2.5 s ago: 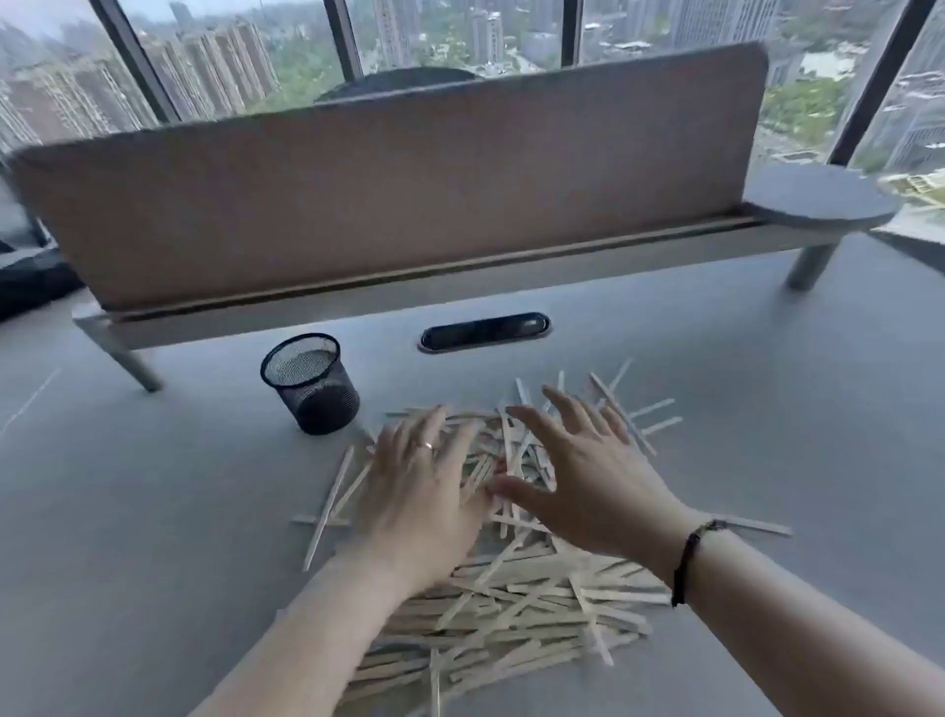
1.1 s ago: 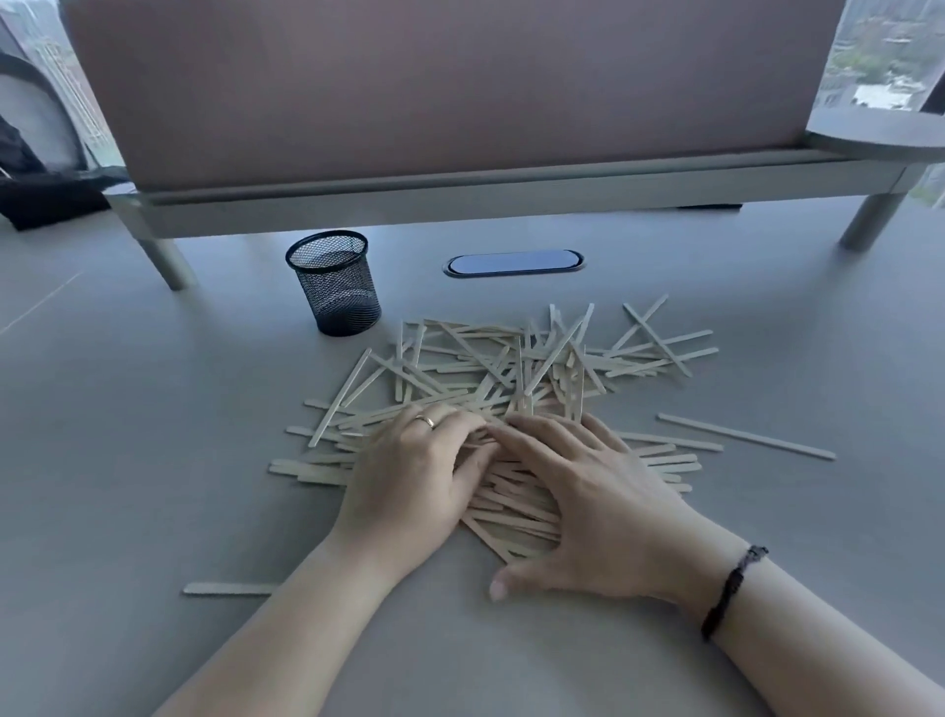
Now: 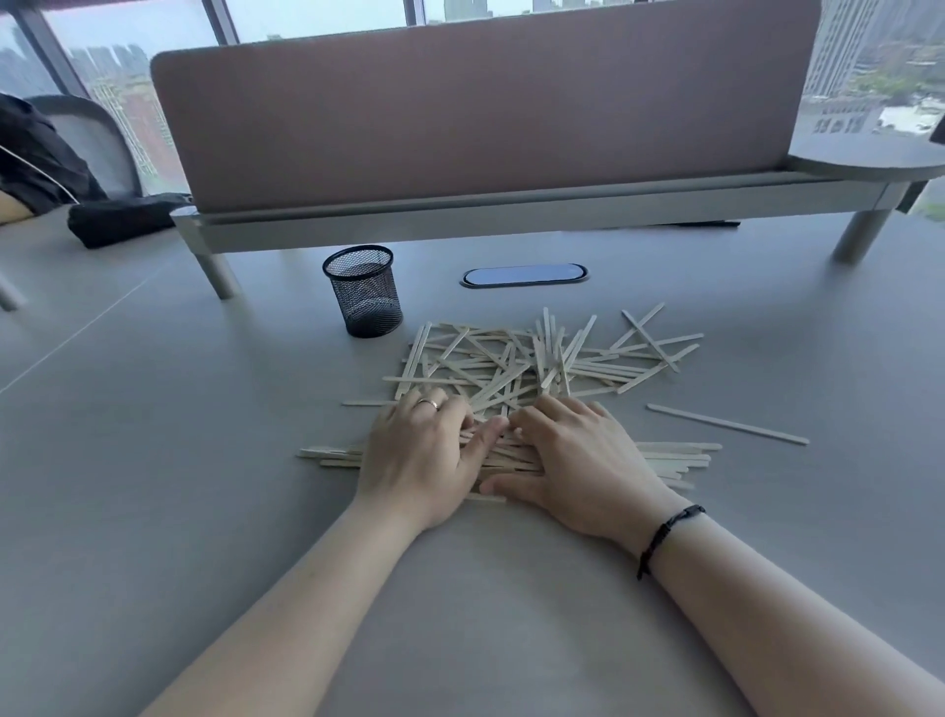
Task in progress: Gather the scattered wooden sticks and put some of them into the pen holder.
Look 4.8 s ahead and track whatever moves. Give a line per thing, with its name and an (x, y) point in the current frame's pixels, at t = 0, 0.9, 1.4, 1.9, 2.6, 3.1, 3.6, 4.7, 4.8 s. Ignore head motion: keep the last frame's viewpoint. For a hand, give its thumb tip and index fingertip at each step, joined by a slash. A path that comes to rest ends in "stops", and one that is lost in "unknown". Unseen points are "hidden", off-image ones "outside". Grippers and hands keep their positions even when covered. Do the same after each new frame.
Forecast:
bundle of wooden sticks: hidden hidden (433, 443) (419, 387) (378, 371) (372, 384) (375, 391) (376, 398) (390, 403)
pile of wooden sticks: (509, 407) (514, 396) (514, 395) (509, 400) (489, 401) (490, 409) (486, 410) (490, 406) (493, 406)
left hand: (498, 415)/(462, 435) (496, 455)/(486, 426) (462, 467)/(467, 445) (418, 393)/(402, 417) (409, 362)/(380, 425) (409, 359)/(372, 422) (417, 367)/(370, 431) (400, 384)/(355, 431) (414, 393)/(368, 437)
right hand: (482, 482)/(513, 436) (483, 460)/(545, 446) (478, 461)/(512, 416) (518, 423)/(526, 397) (545, 437)/(560, 435) (554, 412)/(525, 379) (553, 437)/(523, 329) (479, 470)/(530, 432) (475, 469)/(533, 429)

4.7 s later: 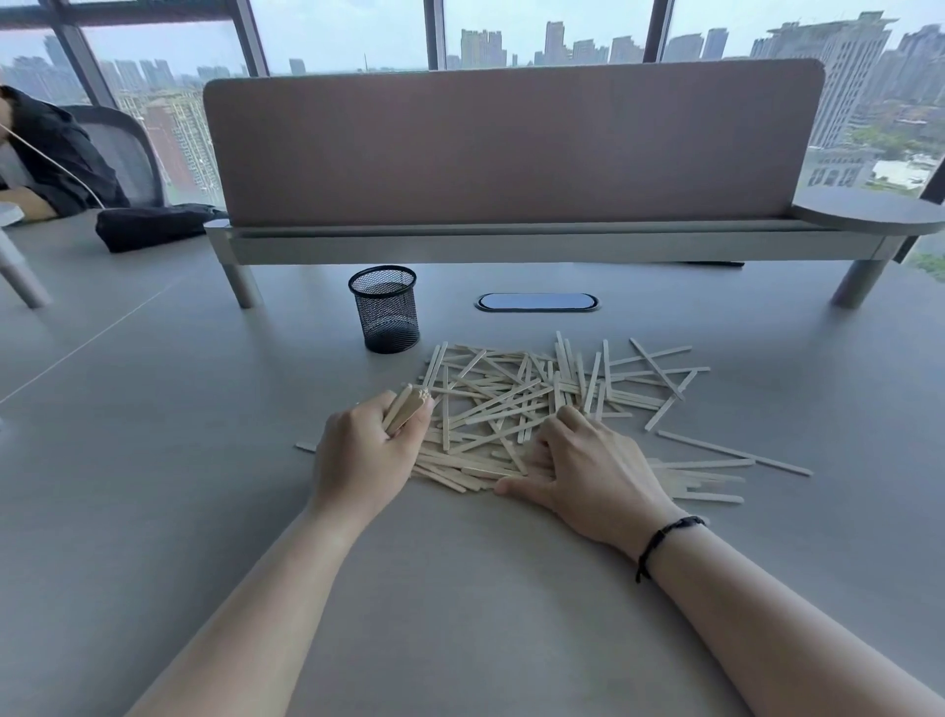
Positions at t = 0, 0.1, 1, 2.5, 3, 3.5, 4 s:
bundle of wooden sticks: (402, 412) (414, 418) (484, 459) (401, 407) (400, 407) (395, 403) (416, 406)
bundle of wooden sticks: hidden hidden (598, 471) (502, 427) (579, 319) (515, 361) (520, 396)
left hand: (425, 400)/(380, 443) (437, 410)/(391, 449) (502, 461)/(481, 472) (427, 382)/(412, 422) (423, 385)/(433, 426) (423, 376)/(447, 406) (457, 386)/(447, 441)
right hand: (496, 487)/(544, 454) (493, 487)/(547, 451) (494, 491)/(547, 466) (484, 428)/(539, 446) (514, 302)/(572, 354) (466, 348)/(509, 410) (474, 377)/(524, 428)

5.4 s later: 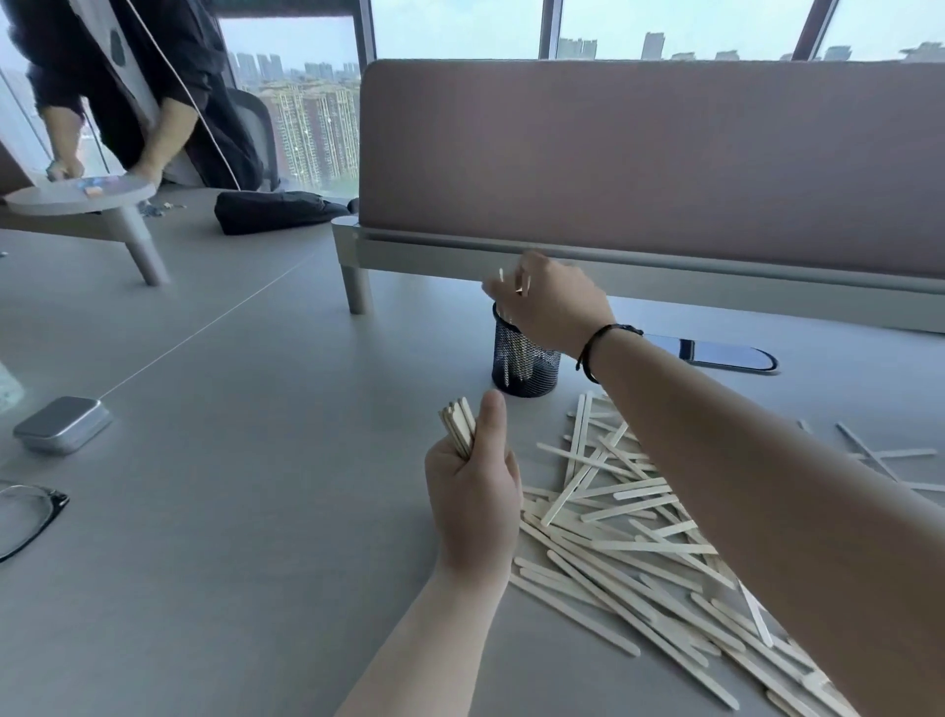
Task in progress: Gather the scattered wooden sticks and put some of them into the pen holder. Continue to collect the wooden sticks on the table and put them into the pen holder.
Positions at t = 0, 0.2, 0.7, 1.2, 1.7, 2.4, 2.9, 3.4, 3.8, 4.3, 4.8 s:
black mesh pen holder: (524, 355) (528, 380) (569, 531) (691, 539) stops
bundle of wooden sticks: (461, 432) (462, 430) (430, 418) (556, 387) hidden hidden hidden hidden hidden hidden hidden
bundle of wooden sticks: (515, 333) (518, 327) (525, 424) hidden hidden hidden hidden hidden hidden hidden hidden
bundle of wooden sticks: hidden hidden hidden hidden hidden hidden hidden hidden (666, 569) (676, 581) (698, 537)
pile of wooden sticks: (635, 532) (635, 532) (635, 532) (635, 532) (687, 536) (697, 531) (767, 578) (767, 567) (783, 583) (867, 629) outside
left hand: (503, 399)/(484, 483) (504, 399)/(485, 483) (460, 344)/(439, 448) (590, 297)/(565, 338) (751, 620)/(714, 523) (718, 555)/(633, 477) (823, 671)/(737, 516) (781, 645)/(719, 522) (722, 599)/(713, 545) (709, 568)/(709, 534) (662, 557)/(674, 545)
right hand: (495, 283)/(520, 293) (495, 325)/(511, 306) (521, 439)/(540, 311) (772, 568)/(786, 499) (733, 666)/(696, 548) (745, 621)/(727, 592) (830, 516)/(830, 515) (794, 529)/(803, 489) (788, 547)/(794, 553) (792, 523)/(798, 538) (818, 513)/(815, 539)

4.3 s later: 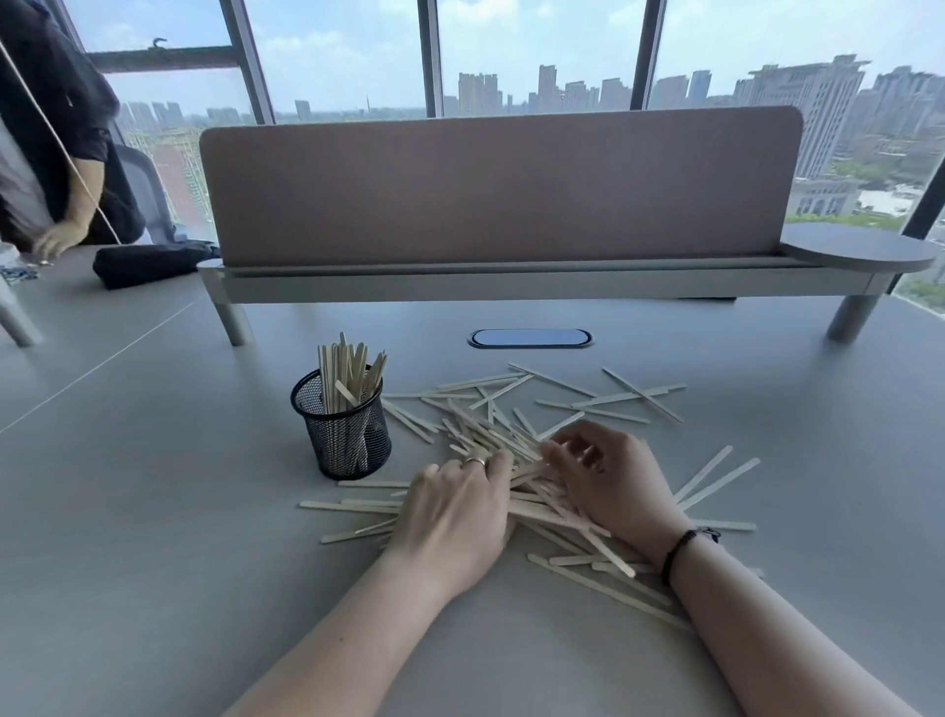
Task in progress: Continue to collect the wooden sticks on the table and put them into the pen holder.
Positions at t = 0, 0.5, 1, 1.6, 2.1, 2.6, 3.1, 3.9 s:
bundle of wooden sticks: (472, 506) (480, 468) (473, 469) (415, 414) (347, 406) (344, 419) (377, 437) (371, 431)
pile of wooden sticks: (529, 488) (514, 492) (514, 492) (514, 492) (514, 492) (514, 492) (479, 507) (482, 518)
left hand: (493, 490)/(497, 467) (459, 489)/(458, 476) (464, 487)/(477, 452) (441, 414)/(430, 456) (386, 379)/(387, 427) (389, 394)/(380, 448) (407, 416)/(389, 478) (402, 413)/(384, 477)
right hand: (543, 445)/(553, 456) (554, 433)/(561, 453) (551, 443)/(557, 452) (549, 443)/(556, 450) (545, 443)/(558, 450) (454, 565)/(498, 448) (443, 451)/(521, 418) (502, 454)/(514, 443)

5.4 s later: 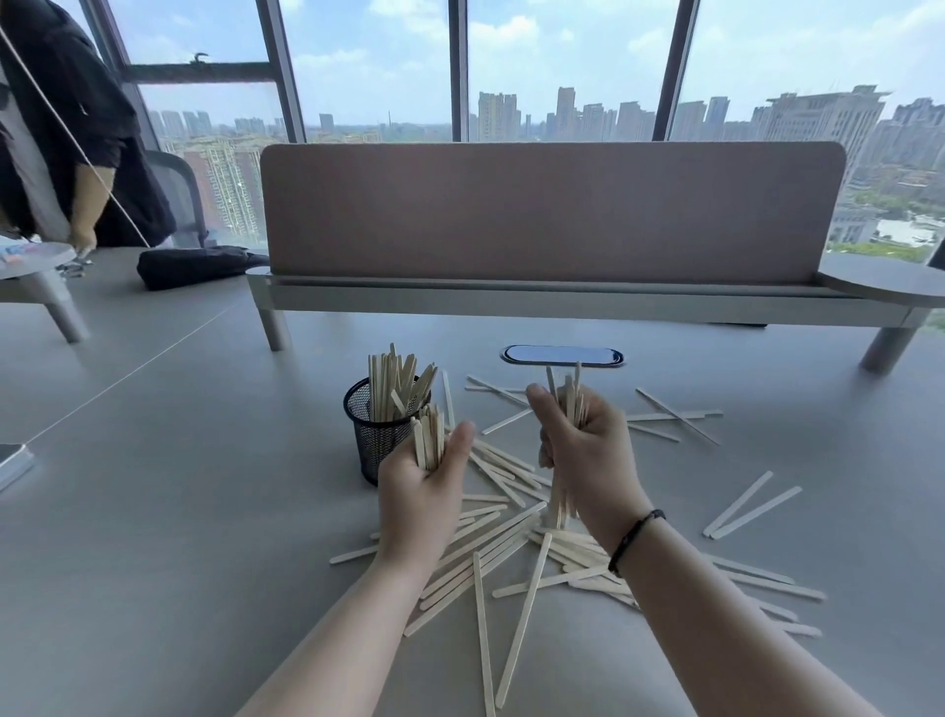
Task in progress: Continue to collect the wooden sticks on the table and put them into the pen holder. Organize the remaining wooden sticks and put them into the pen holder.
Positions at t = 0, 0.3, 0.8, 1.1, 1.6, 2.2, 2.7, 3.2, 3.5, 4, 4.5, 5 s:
bundle of wooden sticks: (428, 444) (430, 447) (398, 439) (370, 434) (356, 437) (384, 362) (405, 387) (411, 397) hidden hidden hidden hidden
bundle of wooden sticks: (567, 429) (559, 452) (449, 327) (367, 364) (379, 380) hidden hidden hidden hidden hidden hidden hidden
left hand: (470, 424)/(452, 478) (474, 424)/(439, 486) (425, 403)/(420, 483) (390, 391)/(412, 453) (375, 398)/(395, 465) (399, 319)/(386, 325) (412, 330)/(412, 306) (413, 335)/(397, 377) (549, 465)/(535, 422) (552, 681)/(524, 503) (532, 588)/(501, 485) (461, 560)/(485, 528)
right hand: (530, 387)/(554, 429) (519, 403)/(560, 457) (430, 248)/(459, 318) (334, 296)/(354, 330) (452, 374)/(449, 375) (569, 505)/(569, 487) (543, 534)/(549, 495) (535, 544)/(535, 497) (539, 540)/(542, 498) (565, 501)/(585, 470) (575, 543)/(590, 474) (570, 575)/(578, 522)

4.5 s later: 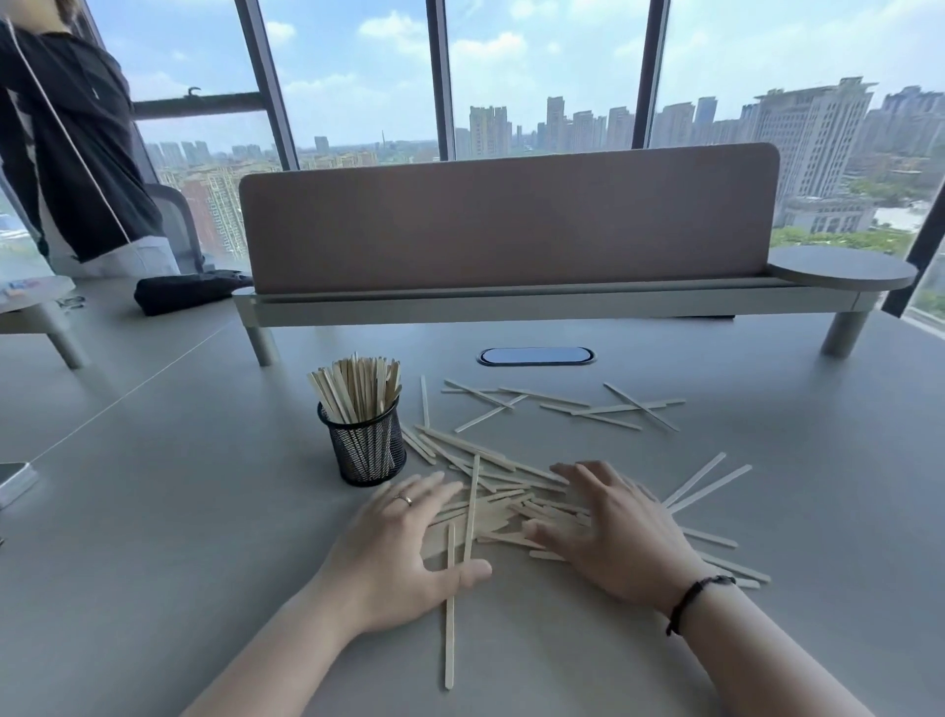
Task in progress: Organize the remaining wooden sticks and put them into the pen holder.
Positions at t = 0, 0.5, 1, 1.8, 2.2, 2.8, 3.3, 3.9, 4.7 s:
pile of wooden sticks: (509, 517) (506, 523) (518, 536) (516, 539) (509, 528) (523, 533) (506, 528) (519, 528) (509, 523)
left hand: (488, 566)/(464, 476) (429, 548)/(452, 517) (499, 528)/(502, 495) (501, 572)/(483, 479) (503, 548)/(491, 490) (500, 560)/(471, 472) (522, 562)/(487, 469) (510, 554)/(477, 473) (504, 546)/(502, 467)
right hand: (526, 523)/(547, 461) (522, 552)/(537, 506) (491, 578)/(525, 536) (550, 548)/(567, 482) (501, 554)/(512, 498) (588, 486)/(619, 462) (511, 533)/(515, 487) (579, 495)/(611, 459) (487, 525)/(504, 473)

